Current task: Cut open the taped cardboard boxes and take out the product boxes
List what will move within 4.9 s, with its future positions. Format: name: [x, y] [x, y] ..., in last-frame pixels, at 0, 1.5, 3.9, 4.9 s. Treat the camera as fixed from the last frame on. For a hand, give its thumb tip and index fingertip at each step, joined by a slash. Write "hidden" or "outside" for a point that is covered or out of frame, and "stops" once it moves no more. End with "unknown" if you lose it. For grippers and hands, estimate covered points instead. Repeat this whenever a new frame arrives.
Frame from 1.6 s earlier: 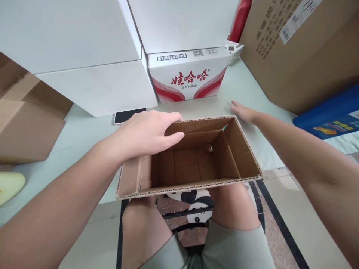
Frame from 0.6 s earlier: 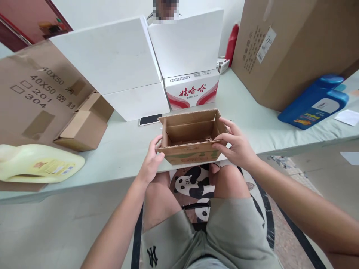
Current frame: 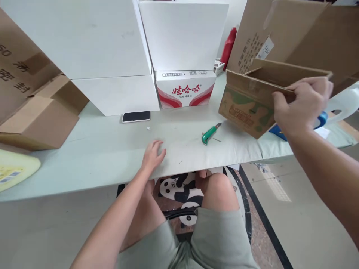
brown cardboard box with green print: [264, 97] [218, 84] stops
plain narrow cardboard box: [37, 123] [37, 123] [77, 131] [173, 148]
left hand: [163, 150]/[163, 144] [167, 155]/[165, 150] [44, 140]/[36, 139] [154, 153]/[143, 154]
right hand: [272, 94]/[277, 96] [217, 112]/[217, 108] [201, 146]/[202, 144] [203, 144]/[203, 143]

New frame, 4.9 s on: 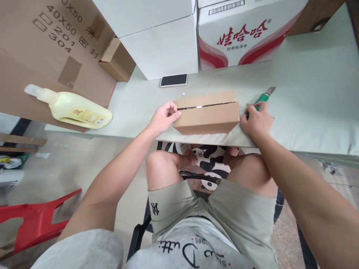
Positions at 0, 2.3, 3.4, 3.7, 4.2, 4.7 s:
plain narrow cardboard box: [206, 114] [221, 115] [202, 102] [204, 103] [202, 102] [201, 102]
green utility knife: [261, 100] [277, 98] [259, 79] [269, 83] [262, 84] [264, 85]
left hand: [184, 114]/[174, 114] [181, 105]/[187, 98] [171, 90]/[176, 89] stops
right hand: [244, 115]/[245, 113] [262, 107]/[272, 95] [238, 93]/[248, 82] [245, 90]/[263, 79] [236, 90]/[258, 72] [242, 90]/[263, 71]

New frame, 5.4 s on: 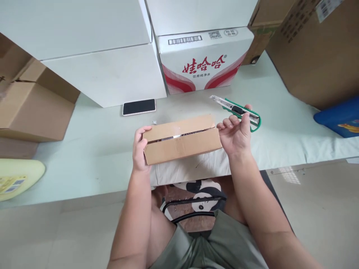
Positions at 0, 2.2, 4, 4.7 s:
plain narrow cardboard box: [182, 140] [193, 144] [182, 134] [178, 146]
green utility knife: [238, 111] hidden [195, 128] [195, 128]
left hand: [144, 138]/[148, 130] [157, 141]/[162, 132] [132, 137]/[136, 143] [134, 138]/[140, 137]

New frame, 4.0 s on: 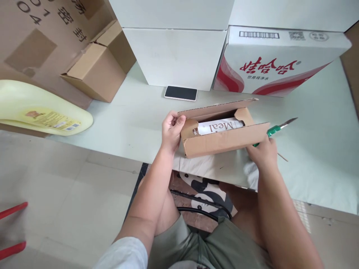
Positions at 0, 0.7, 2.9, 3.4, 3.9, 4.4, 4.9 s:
plain narrow cardboard box: [222, 129] [223, 138] [221, 139] [223, 139] [223, 143] [214, 149] [216, 150]
white Super Meal product box: [219, 127] [219, 127] [219, 127] [219, 127] [219, 127] [215, 148] [230, 143]
left hand: [184, 115]/[179, 123] [187, 117]/[185, 119] [183, 124]/[176, 115] [189, 136]/[181, 128] [187, 142]/[177, 131] [187, 152]/[183, 139] [185, 154]/[182, 142]
right hand: [243, 143]/[251, 136] [277, 146]/[257, 137] [309, 156]/[267, 143] unknown

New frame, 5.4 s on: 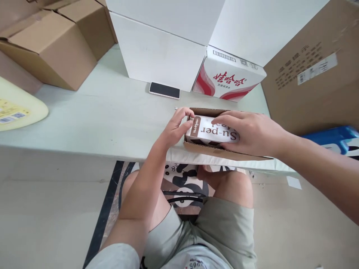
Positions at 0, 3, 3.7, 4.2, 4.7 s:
plain narrow cardboard box: [224, 137] [206, 121] [206, 117] [206, 113] [219, 108]
white Super Meal product box: [219, 130] [278, 38] [276, 115] [284, 87] [284, 87]
left hand: [191, 121]/[192, 120] [260, 18]/[245, 28] [203, 123]/[198, 118] [201, 121]/[195, 122] [214, 121]/[204, 125]
right hand: [222, 140]/[210, 124] [276, 64]/[257, 75] [264, 122]/[255, 127] [238, 124]/[239, 119] [246, 134]/[242, 124]

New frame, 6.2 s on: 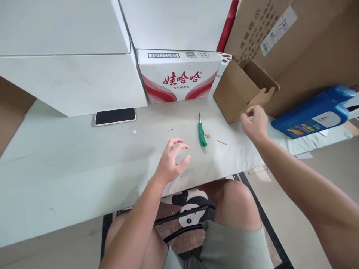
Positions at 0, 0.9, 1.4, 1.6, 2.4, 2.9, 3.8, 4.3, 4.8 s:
plain narrow cardboard box: [244, 91] [236, 61] [215, 76] [215, 76] hidden hidden hidden hidden hidden
plain taped cardboard box: [12, 112] [12, 112] [12, 112] [12, 112] outside outside outside [16, 151] [157, 148]
left hand: [187, 155]/[188, 149] [185, 158]/[187, 150] [165, 156]/[170, 155] [138, 163]/[147, 159] outside outside outside outside [39, 174]/[60, 165]
right hand: [241, 115]/[243, 111] [218, 91]/[223, 86] [209, 116]/[205, 113] [173, 127]/[169, 123] outside outside outside [57, 159]/[40, 143] [189, 154]/[172, 148]

